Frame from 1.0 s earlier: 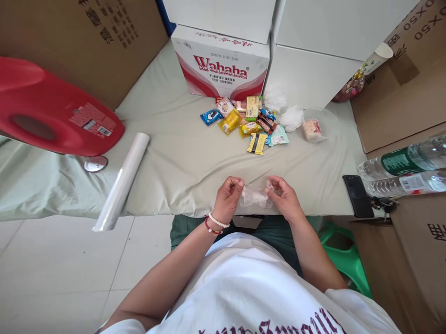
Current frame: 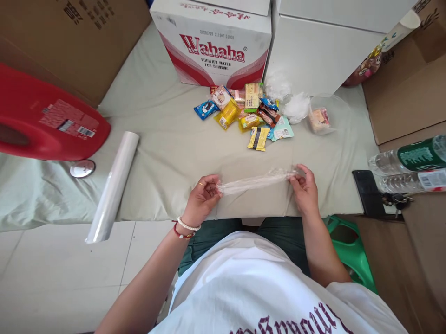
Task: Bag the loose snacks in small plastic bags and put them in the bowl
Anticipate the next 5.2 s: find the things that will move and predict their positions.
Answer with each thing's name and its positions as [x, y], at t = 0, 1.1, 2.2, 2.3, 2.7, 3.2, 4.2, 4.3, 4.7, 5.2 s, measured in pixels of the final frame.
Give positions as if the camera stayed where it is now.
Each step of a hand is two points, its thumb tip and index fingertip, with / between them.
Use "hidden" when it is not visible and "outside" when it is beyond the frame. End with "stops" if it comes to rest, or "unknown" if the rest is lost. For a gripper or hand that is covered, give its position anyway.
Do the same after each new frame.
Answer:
clear plastic bag: [255, 182] [262, 180] [250, 189] [251, 193] [250, 191] [249, 188] [245, 184] [243, 189] stops
yellow snack packet: [250, 122] [250, 122] [250, 122] [250, 122] [250, 122] [250, 122] [250, 122] [250, 122] [248, 117] [243, 181]
left hand: [224, 194]/[219, 181] [219, 208]/[218, 203] [241, 170]/[245, 180] [250, 175]/[246, 181] [228, 167]/[215, 174] [220, 173]/[217, 167] [226, 190]/[220, 168] [226, 190]/[220, 168] unknown
right hand: [292, 175]/[295, 171] [264, 187]/[266, 177] [263, 173]/[259, 175] [263, 176]/[261, 179] [274, 175]/[274, 180] [278, 175]/[277, 180] [284, 153]/[284, 155] [279, 139]/[278, 141] [260, 113]/[254, 110] [249, 176]/[252, 178]

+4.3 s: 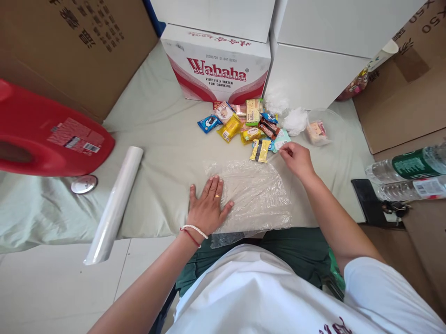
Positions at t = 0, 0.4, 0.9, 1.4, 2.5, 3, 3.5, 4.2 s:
clear plastic bag: [251, 197] [251, 197] [251, 197] [251, 197] [244, 194] [244, 186] [238, 185] [248, 193]
yellow snack packet: [252, 135] [250, 130] [248, 193] [253, 184] [249, 192] [249, 192] [250, 192] [245, 192]
right hand: [280, 151]/[279, 152] [262, 126]/[255, 123] [254, 187]/[256, 189] [254, 192]/[244, 177] [276, 194]/[270, 196] [258, 162]/[252, 154] [253, 180]/[246, 179] [252, 203]/[239, 200]

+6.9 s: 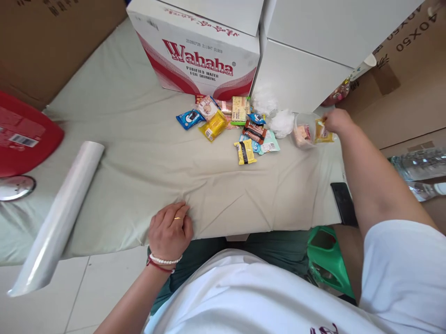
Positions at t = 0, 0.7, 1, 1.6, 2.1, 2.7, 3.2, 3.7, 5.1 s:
clear plastic bag: [323, 131] [308, 134] [315, 134] stops
yellow snack packet: [323, 131] [308, 134] [315, 134] stops
clear plastic bag: [264, 101] [264, 101] [264, 101] [284, 114] [261, 207] [250, 211] [241, 211] [256, 192] [253, 213]
left hand: [185, 215]/[191, 206] [185, 215]/[191, 207] [185, 216]/[192, 207] [184, 216]/[188, 211] [252, 206]/[238, 185] [230, 197]/[233, 200] [223, 195]/[229, 201] [251, 211]/[242, 211] [241, 192]/[238, 199]
right hand: [325, 119]/[323, 123] [313, 112]/[312, 114] [266, 110]/[267, 105] [301, 94]/[306, 103] [278, 199]/[278, 200] [278, 207]/[278, 209] [267, 212]/[260, 210] [255, 211]/[255, 212] [272, 197]/[267, 198]

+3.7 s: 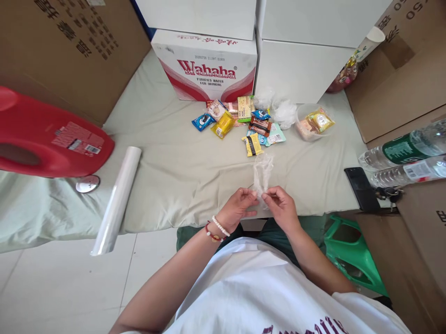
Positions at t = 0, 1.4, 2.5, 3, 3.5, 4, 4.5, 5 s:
clear plastic bag: [262, 176] [261, 197] [259, 188] [250, 188] [245, 188] [245, 193] [253, 187] [251, 189]
left hand: [258, 191]/[252, 196] [249, 179]/[247, 186] [235, 166]/[235, 169] [223, 172]/[215, 183] [216, 186]/[208, 188] [211, 191]/[212, 186] [229, 212]/[228, 185] [226, 216]/[223, 184]
right hand: [263, 194]/[264, 196] [278, 181]/[275, 184] [289, 177]/[286, 183] [280, 169]/[278, 174] [279, 166]/[278, 173] [275, 171]/[272, 175] [288, 167]/[287, 169] [267, 222]/[256, 214]

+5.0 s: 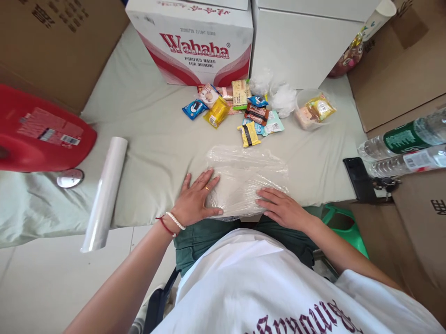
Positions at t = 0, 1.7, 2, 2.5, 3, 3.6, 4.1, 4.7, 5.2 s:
clear plastic bag: [247, 181] [247, 185] [247, 185] [247, 185] [247, 185] [244, 183] [240, 172] [242, 168] [244, 176]
green and cream cracker packet: [240, 94] hidden [238, 120] [241, 179] [242, 179] [248, 179] [248, 179] [248, 179] [240, 178]
left hand: [223, 209]/[219, 177] [224, 216]/[219, 178] [224, 214]/[217, 175] [216, 190]/[217, 174] [221, 193]/[219, 173] [205, 210]/[219, 191] [206, 184]/[204, 187] [215, 172]/[206, 163] [214, 170]/[212, 168]

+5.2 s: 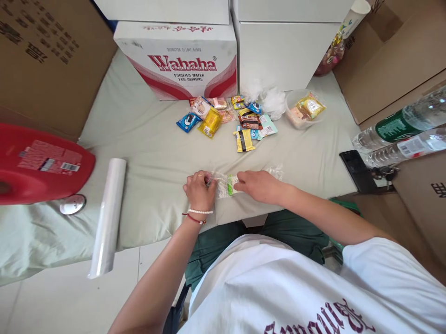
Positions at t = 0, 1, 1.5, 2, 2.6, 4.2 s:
clear plastic bag: [244, 182] [247, 184] [251, 182] [244, 183] [238, 183] [296, 108]
green and cream cracker packet: [240, 184] [244, 184] [246, 182] [244, 183] [238, 183] [296, 108]
left hand: [214, 179]/[211, 177] [222, 189]/[218, 192] [252, 200]/[253, 182] [252, 200]/[253, 184] [213, 214]/[222, 214] [201, 202]/[200, 198]
right hand: [244, 187]/[239, 190] [256, 198]/[243, 193] [271, 169]/[273, 162] [258, 177]/[259, 178] [241, 194]/[232, 183] [298, 104]/[302, 105]

